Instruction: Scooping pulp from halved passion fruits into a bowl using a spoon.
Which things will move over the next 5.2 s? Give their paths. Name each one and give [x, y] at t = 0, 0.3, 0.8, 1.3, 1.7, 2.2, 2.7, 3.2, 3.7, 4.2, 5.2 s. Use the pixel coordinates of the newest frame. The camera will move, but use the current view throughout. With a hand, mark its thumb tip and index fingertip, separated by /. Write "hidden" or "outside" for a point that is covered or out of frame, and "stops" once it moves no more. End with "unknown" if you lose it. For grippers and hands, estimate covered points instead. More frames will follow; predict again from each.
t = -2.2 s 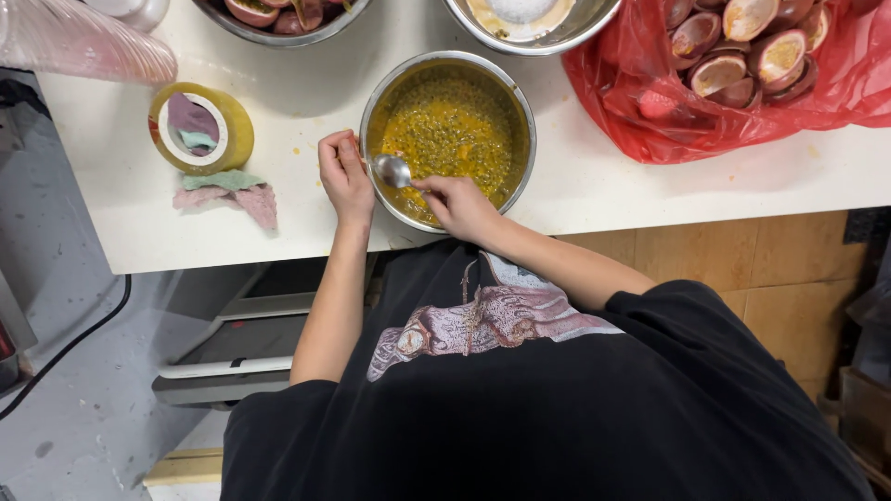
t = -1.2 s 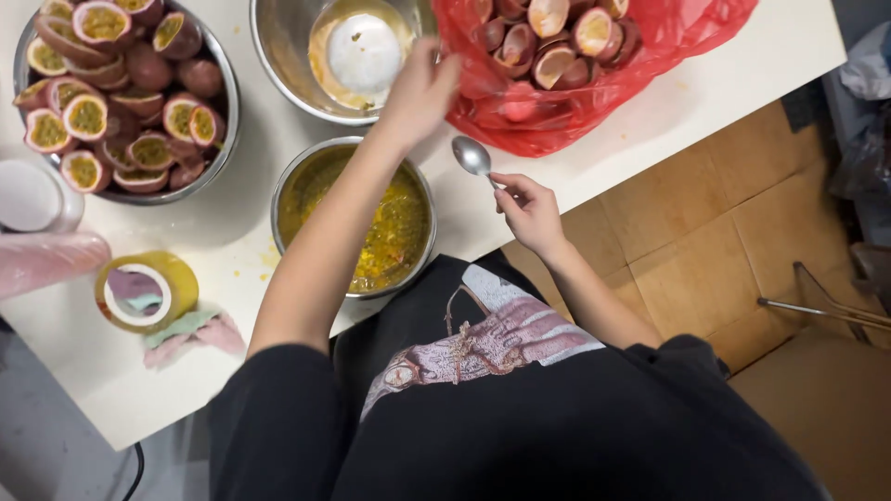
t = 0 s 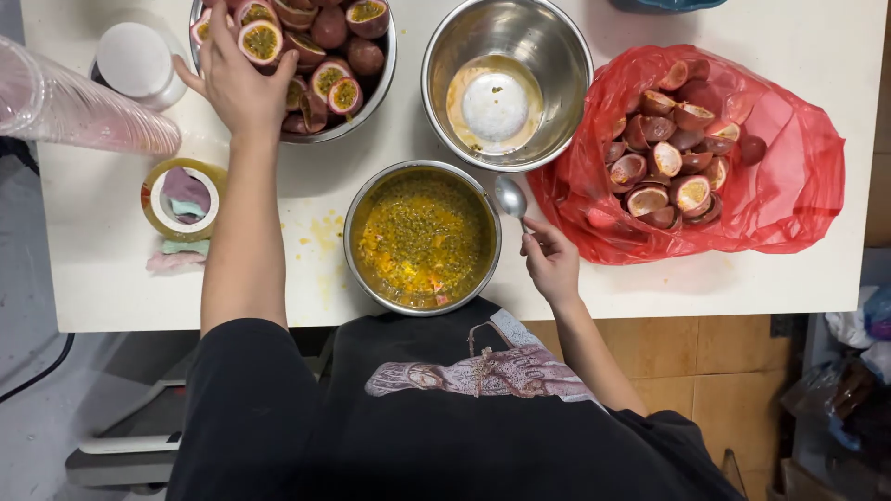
metal spoon: [514, 205] [505, 208] [498, 213] [458, 222] [431, 226] [437, 214] [434, 217] [435, 229] [441, 218] [440, 225] [438, 236]
passion fruit half: [260, 42] [282, 60] [287, 56] [392, 208] [402, 226] [412, 222] [418, 218] [422, 220] [429, 216] stops
left hand: [300, 62]/[224, 2] [316, 78]/[258, 19] [278, 29]/[267, 33] [378, 178]/[402, 179] [388, 189]/[405, 189] [395, 189]/[414, 187] [399, 185]/[421, 183] [403, 187]/[422, 189] [413, 186]/[433, 191] [423, 183]/[435, 180] [424, 199]/[427, 189]
right hand: [527, 238]/[525, 222] [518, 241]/[515, 226] [512, 245]/[508, 230] [484, 253]/[480, 237] [460, 250]/[451, 231] [464, 247]/[452, 225] [464, 246]/[453, 226] [460, 253]/[450, 237] [466, 243]/[456, 226] [466, 244]/[455, 231] [460, 254]/[448, 245]

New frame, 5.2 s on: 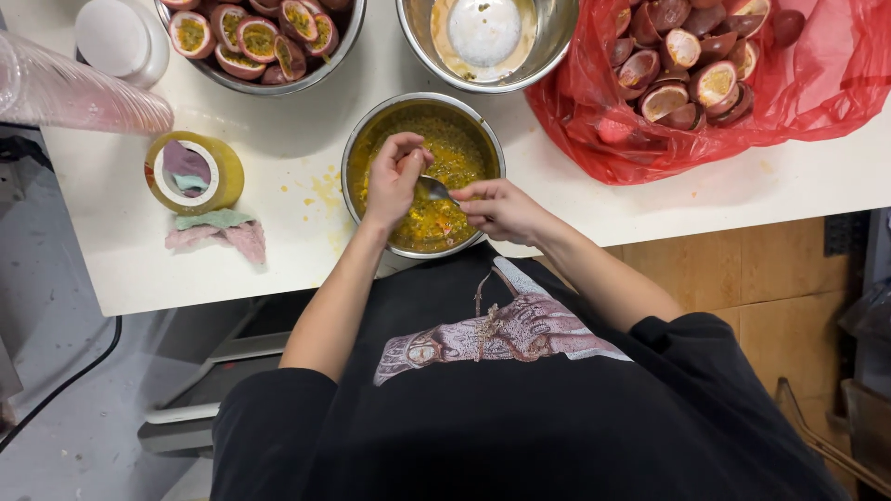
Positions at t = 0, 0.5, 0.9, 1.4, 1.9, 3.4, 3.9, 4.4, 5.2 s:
metal spoon: [439, 191] [463, 180] [445, 225] [432, 277] [419, 255] [434, 227] [451, 176] [453, 173] [453, 186]
left hand: [417, 153]/[419, 140] [410, 145]/[416, 137] [403, 141]/[406, 136] [400, 144]/[402, 140] [398, 143]/[400, 138] [390, 139]/[396, 133] [401, 138]/[413, 136] [418, 138]/[430, 143] [418, 149]/[427, 155]
right hand: [465, 206]/[450, 198] [487, 205]/[476, 191] [479, 237]/[463, 224] [466, 280]/[453, 274] [456, 262]/[445, 258] [469, 236]/[456, 226] [490, 194]/[480, 185] [485, 200]/[472, 190] [489, 198]/[473, 189]

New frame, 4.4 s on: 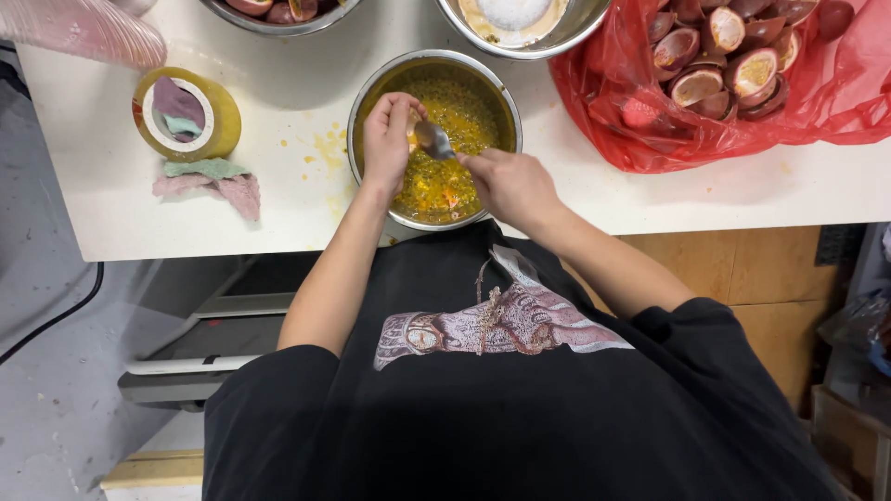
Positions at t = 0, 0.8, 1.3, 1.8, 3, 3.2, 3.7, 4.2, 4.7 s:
metal spoon: [439, 143] [438, 158] [429, 168] [405, 172] [417, 160] [416, 161] [480, 96] [609, 79] [728, 65]
passion fruit half: [412, 129] [403, 141] [388, 139] [358, 153] [350, 142] [358, 133] [467, 157] [818, 46] hidden
left hand: [405, 102]/[418, 110] [404, 114]/[414, 122] [387, 118]/[397, 124] [357, 135]/[361, 127] [334, 124]/[346, 119] [324, 117]/[343, 106] [460, 143]/[448, 111] [409, 80]/[405, 62] outside
right hand: [471, 176]/[458, 164] [475, 175]/[460, 163] [465, 182]/[452, 173] [436, 193]/[425, 179] [446, 188]/[435, 174] [446, 192]/[438, 172] [464, 189]/[504, 97] [771, 68]/outside [663, 113]/[731, 84]

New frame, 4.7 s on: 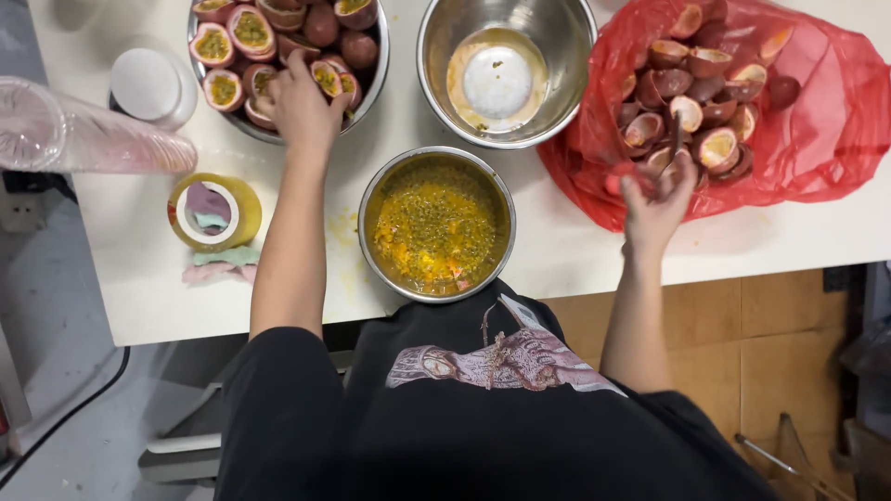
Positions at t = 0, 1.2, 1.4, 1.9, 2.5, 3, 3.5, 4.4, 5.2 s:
metal spoon: [675, 136] [431, 210] [430, 224] [437, 227] [440, 224] [428, 237] [416, 246] [391, 240] [386, 243]
passion fruit half: [326, 79] [404, 217] [408, 218] [416, 224] [410, 220] [391, 227] [367, 237] [352, 237] [354, 238]
left hand: [346, 97]/[296, 54] [435, 231]/[423, 192] [419, 225]/[417, 197] [408, 225]/[414, 203] [399, 227]/[406, 203] [398, 244]/[387, 207] [373, 253]/[358, 214] [364, 256]/[346, 219] [366, 256]/[349, 218]
right hand: [624, 179]/[682, 152] [469, 239]/[448, 218] [468, 245]/[445, 226] [475, 248]/[452, 231] [477, 247]/[456, 230] [460, 254]/[441, 238] [450, 264]/[428, 247] [421, 262]/[402, 249] [420, 265]/[401, 250]

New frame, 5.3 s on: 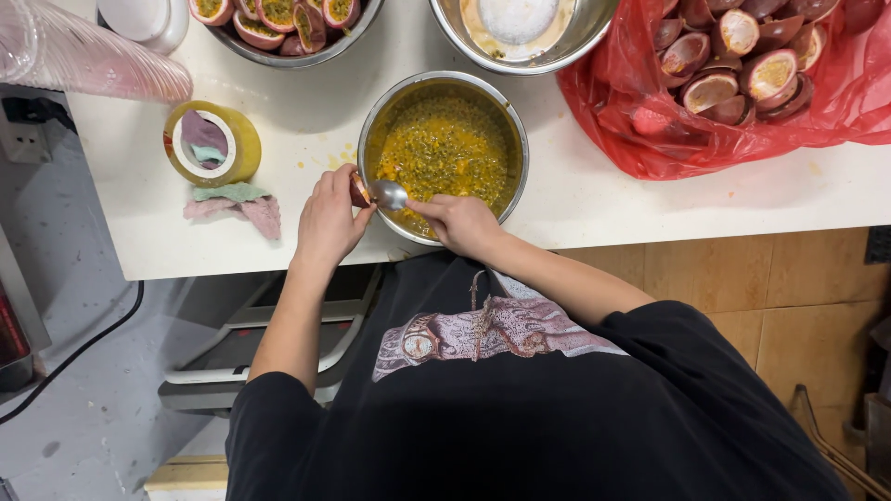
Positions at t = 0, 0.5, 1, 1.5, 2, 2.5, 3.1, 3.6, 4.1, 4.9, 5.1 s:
metal spoon: [395, 196] [421, 182] [572, 147] outside [665, 65] [607, 92] [493, 154] [462, 160] [443, 171] [454, 169] [464, 162]
passion fruit half: [359, 189] [364, 181] [559, 158] outside outside stops
passion fruit half: [341, 8] [341, 8] [341, 8] [341, 8] [332, 12] [352, 35] [417, 160] [426, 154] [429, 148] [428, 147] [437, 152]
left hand: [372, 210]/[353, 168] [383, 202]/[359, 154] [502, 205]/[498, 133] [411, 115]/[387, 72] [367, 14]/[310, 11] [379, 44]/[327, 6] [424, 148]/[411, 141] [407, 134]/[433, 133] [419, 129]/[439, 135] [431, 134]/[440, 132] [439, 142]/[451, 138]
right hand: [430, 220]/[407, 203] [448, 210]/[437, 182] [534, 176]/[583, 111] [842, 5]/outside [622, 123]/[672, 81] [577, 147]/[611, 101] [507, 195]/[508, 154] [502, 191]/[486, 165] [482, 195]/[459, 174] [481, 189]/[465, 175] [492, 184]/[476, 168]

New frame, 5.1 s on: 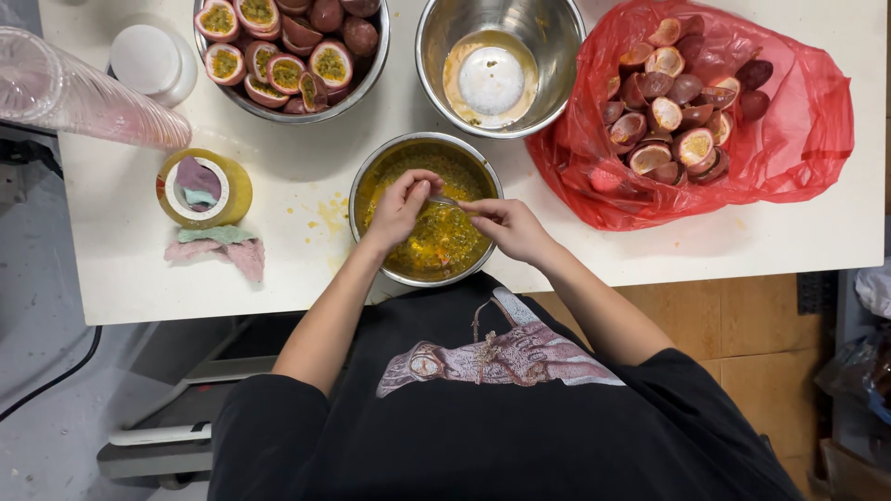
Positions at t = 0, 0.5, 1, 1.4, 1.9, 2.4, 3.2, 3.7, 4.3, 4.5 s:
metal spoon: [447, 202] [447, 213] [428, 212] [436, 213] [432, 211] [453, 200] [453, 215] [453, 209] [448, 222] [456, 209]
passion fruit half: [422, 192] [415, 195] [413, 197] [414, 201] [412, 194] [432, 244] [425, 206] [428, 207] [412, 188] [413, 187]
left hand: [425, 183]/[436, 180] [427, 186]/[423, 188] [404, 166]/[426, 189] [402, 166]/[424, 195] [396, 160]/[422, 189] [413, 186]/[415, 195] [420, 201]/[408, 202] [427, 205]/[431, 189] [413, 195]/[407, 174] [413, 195]/[406, 171]
right hand: [472, 223]/[457, 208] [477, 232]/[458, 216] [459, 237]/[439, 218] [475, 236]/[449, 217] [460, 233]/[442, 216] [483, 224]/[471, 205] [484, 239]/[473, 218] [483, 230]/[470, 211] [481, 244]/[464, 224] [485, 238]/[470, 217]

